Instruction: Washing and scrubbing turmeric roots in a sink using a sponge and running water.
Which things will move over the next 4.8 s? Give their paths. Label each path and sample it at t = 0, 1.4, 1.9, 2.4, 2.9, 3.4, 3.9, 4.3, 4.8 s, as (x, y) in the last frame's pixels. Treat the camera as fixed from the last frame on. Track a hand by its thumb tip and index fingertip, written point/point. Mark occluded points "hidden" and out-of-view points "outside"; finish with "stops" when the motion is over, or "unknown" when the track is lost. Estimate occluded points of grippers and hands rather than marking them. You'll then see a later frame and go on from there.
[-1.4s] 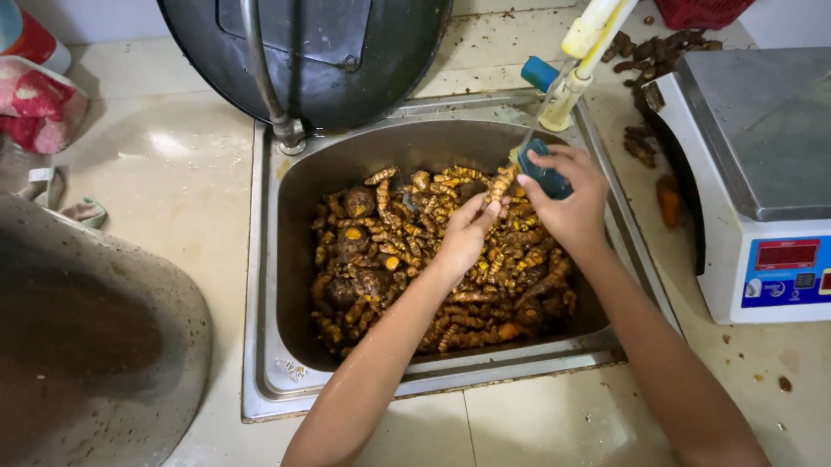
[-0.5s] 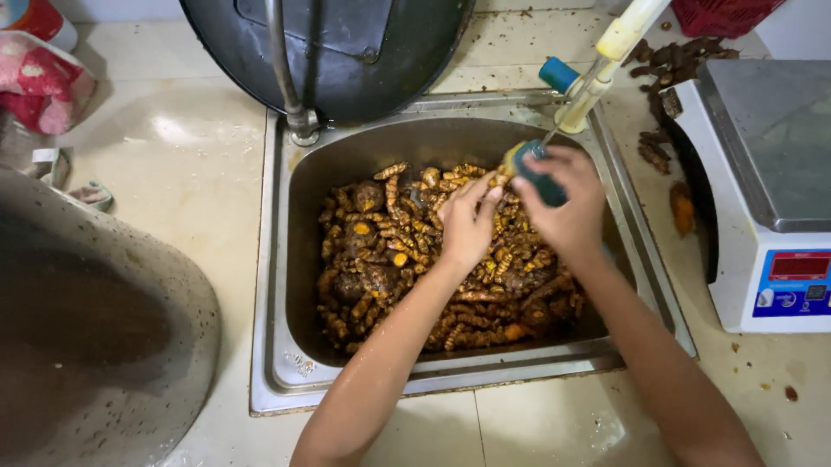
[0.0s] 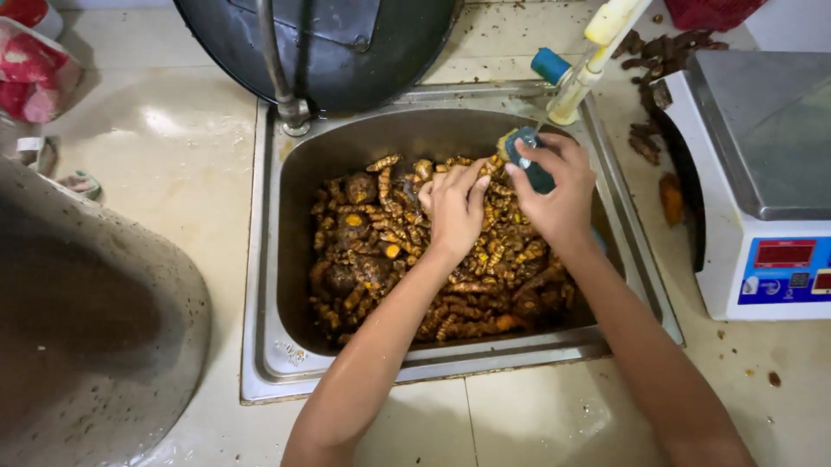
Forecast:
blue scrub brush with yellow bristles: (530, 163) (534, 166) (516, 186) (527, 176) (515, 172) (539, 162) (526, 195) (529, 196) (533, 172)
long ridged turmeric root: (491, 166) (489, 165) (482, 173) (485, 166) (481, 168) (492, 160) (479, 185) (474, 190) (491, 181)
left hand: (484, 179)/(485, 161) (474, 168)/(487, 198) (475, 171)/(484, 167) (470, 170)/(482, 167) (468, 169)/(480, 162) (472, 170)/(484, 166) (490, 171)/(490, 176) (477, 189)/(475, 185) (499, 189)/(492, 164)
right hand: (507, 170)/(516, 151) (510, 175)/(517, 156) (496, 192)/(500, 176) (504, 179)/(511, 164) (498, 178)/(502, 164) (524, 162)/(541, 138) (524, 164)/(526, 151) (537, 149)/(521, 149) (516, 186)/(525, 153)

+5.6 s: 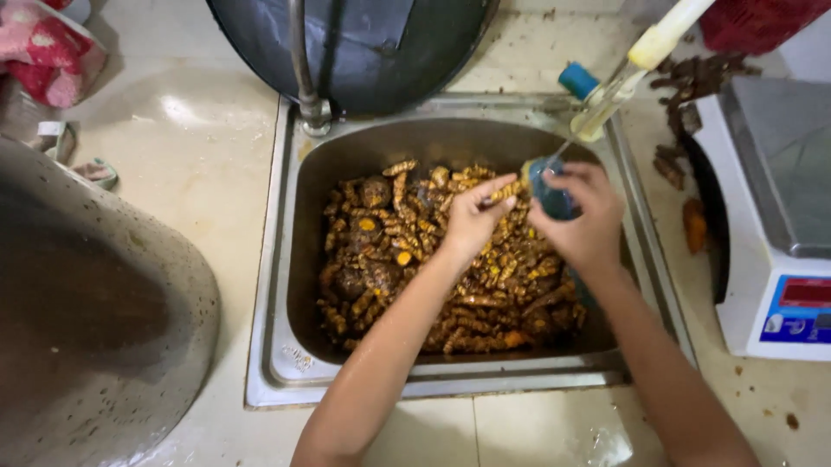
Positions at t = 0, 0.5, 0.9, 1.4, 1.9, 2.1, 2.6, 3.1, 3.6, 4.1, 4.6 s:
blue scrub brush with yellow bristles: (552, 192) (533, 203) (540, 198) (545, 191) (523, 206) (542, 190) (563, 181) (566, 184) (545, 191) (533, 200) (526, 205)
long ridged turmeric root: (506, 192) (496, 192) (502, 186) (505, 184) (510, 176) (501, 179) (516, 187) (516, 180) (506, 184) (509, 177) (508, 173)
left hand: (512, 200)/(511, 173) (509, 195)/(508, 168) (511, 193)/(509, 164) (509, 190)/(515, 166) (497, 197)/(510, 168) (497, 191)/(510, 166) (506, 196)/(518, 174) (504, 195)/(513, 169) (504, 195)/(514, 168) (500, 192)/(513, 162) (497, 190)/(509, 162)
right hand: (533, 205)/(543, 180) (518, 218)/(523, 194) (526, 210)/(532, 188) (530, 204)/(535, 183) (514, 217)/(516, 198) (530, 201)/(535, 181) (546, 191)/(558, 169) (546, 196)/(559, 171) (529, 200)/(540, 176) (517, 213)/(526, 191) (516, 212)/(522, 192)

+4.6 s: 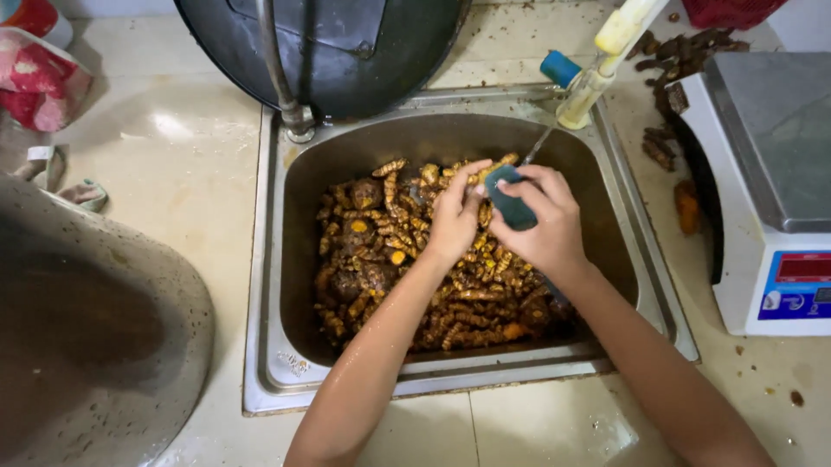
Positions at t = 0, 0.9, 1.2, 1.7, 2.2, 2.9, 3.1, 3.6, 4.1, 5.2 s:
blue scrub brush with yellow bristles: (512, 200) (549, 179) (526, 194) (540, 176) (516, 195) (517, 192) (541, 179) (549, 174) (538, 179) (516, 172)
long ridged turmeric root: (492, 169) (499, 174) (491, 167) (496, 171) (483, 181) (485, 179) (498, 170) (503, 163) (497, 167) (491, 189)
left hand: (482, 186)/(493, 158) (487, 188)/(496, 163) (480, 181)/(487, 159) (478, 169)/(491, 174) (473, 170)/(487, 196) (476, 168)/(486, 197) (482, 168)/(493, 184) (486, 177)/(492, 163) (479, 178)/(489, 169) (492, 189)/(493, 173)
right hand: (503, 207)/(507, 187) (536, 185)/(546, 163) (517, 205)/(520, 182) (526, 186)/(533, 162) (508, 206)/(508, 187) (513, 202)/(510, 183) (529, 189)/(530, 167) (536, 179)/(537, 156) (529, 188)/(526, 166) (510, 187)/(505, 176)

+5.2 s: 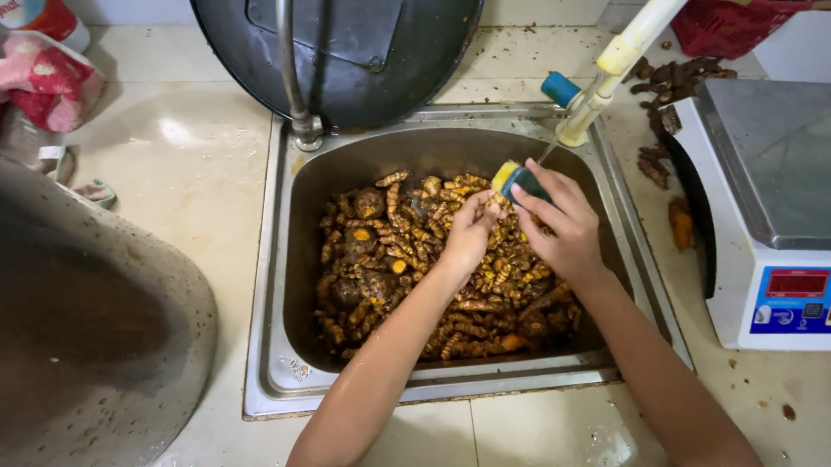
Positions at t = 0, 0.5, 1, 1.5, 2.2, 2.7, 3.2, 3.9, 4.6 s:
blue scrub brush with yellow bristles: (522, 187) (520, 186) (542, 189) (551, 174) (502, 187) (514, 203) (508, 226) (536, 233) (531, 215)
long ridged turmeric root: (495, 204) (498, 208) (480, 202) (481, 188) (465, 183) (492, 182) (488, 181) hidden hidden
left hand: (496, 203)/(497, 188) (496, 208)/(500, 197) (486, 200)/(493, 184) (478, 193)/(490, 179) (492, 196)/(493, 176) (494, 191)/(490, 168) (493, 188)/(490, 172) (150, 218)/(124, 209) (395, 351)/(381, 324)
right hand: (515, 202)/(512, 190) (513, 204)/(513, 187) (518, 208)/(502, 195) (532, 202)/(499, 192) (511, 204)/(514, 169) (511, 211)/(532, 158) (503, 236)/(522, 173) (532, 225)/(553, 183) (525, 218)/(546, 169)

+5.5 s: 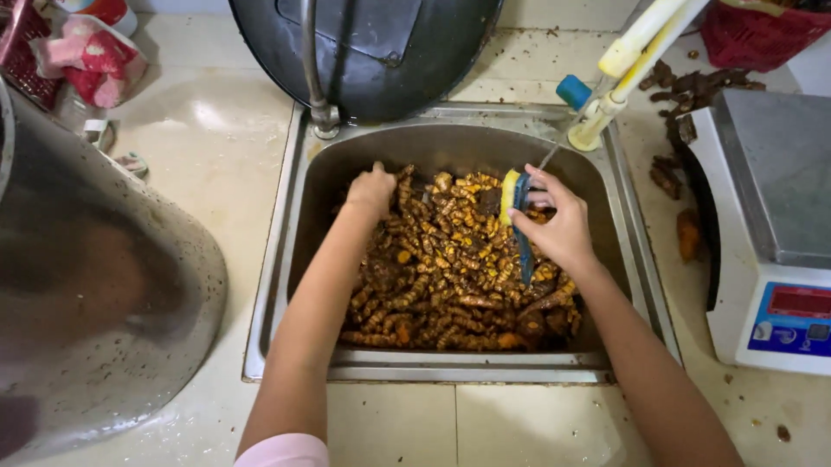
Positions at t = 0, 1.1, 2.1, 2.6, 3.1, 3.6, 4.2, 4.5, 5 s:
blue scrub brush with yellow bristles: (519, 214) (540, 197) (530, 217) (522, 225) (534, 174) (551, 186) (520, 235) (536, 190) (543, 199)
round brown turmeric bulb: (382, 195) (511, 179) (502, 179) (510, 183) (508, 196) (526, 194) (511, 188) (511, 196) (521, 201)
left hand: (381, 208)/(387, 184) (509, 173)/(521, 174) (492, 176)/(497, 169) (497, 178)/(500, 172) (495, 178)/(511, 174) (514, 182)/(521, 182) (489, 166)/(515, 172) (493, 176)/(499, 176) (515, 182)/(515, 185)
right hand: (511, 218)/(528, 167) (521, 202)/(539, 170) (517, 209)/(528, 189) (504, 231)/(511, 204) (514, 174)/(528, 150) (534, 170)/(549, 153) (502, 235)/(511, 210) (520, 174)/(530, 156) (526, 184)/(537, 168)

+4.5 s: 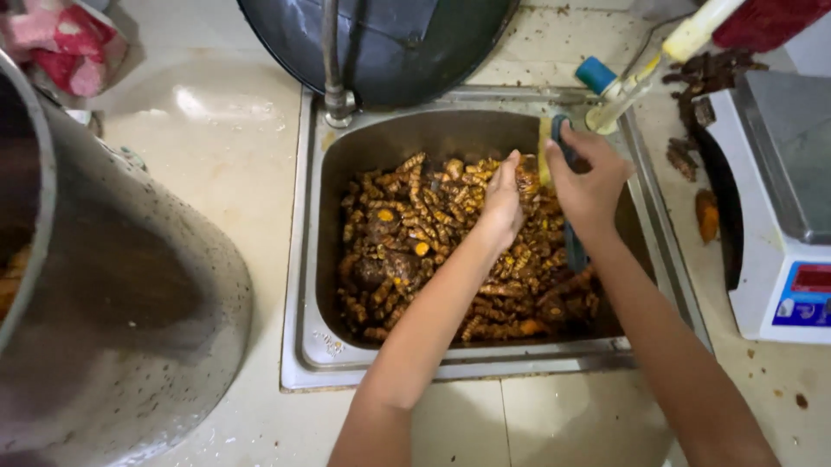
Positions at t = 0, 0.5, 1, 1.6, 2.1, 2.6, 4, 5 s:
blue scrub brush with yellow bristles: (560, 166) (566, 175) (556, 190) (572, 140) (577, 144) (553, 183) (538, 197) (539, 186)
round brown turmeric bulb: (526, 174) (535, 178) (531, 174) (525, 176) (541, 174) (523, 176) (508, 161) (510, 180)
left hand: (512, 153)/(512, 153) (531, 159)/(529, 163) (535, 163)/(533, 167) (518, 148)/(506, 157) (528, 156)/(538, 171) (520, 160)/(510, 164) (497, 155)/(498, 158) (501, 154)/(514, 159)
right hand: (543, 151)/(555, 132) (548, 161)/(560, 145) (541, 182)/(551, 166) (555, 122)/(574, 96) (563, 139)/(581, 114) (537, 164)/(548, 146) (519, 186)/(528, 164) (523, 163)/(536, 145)

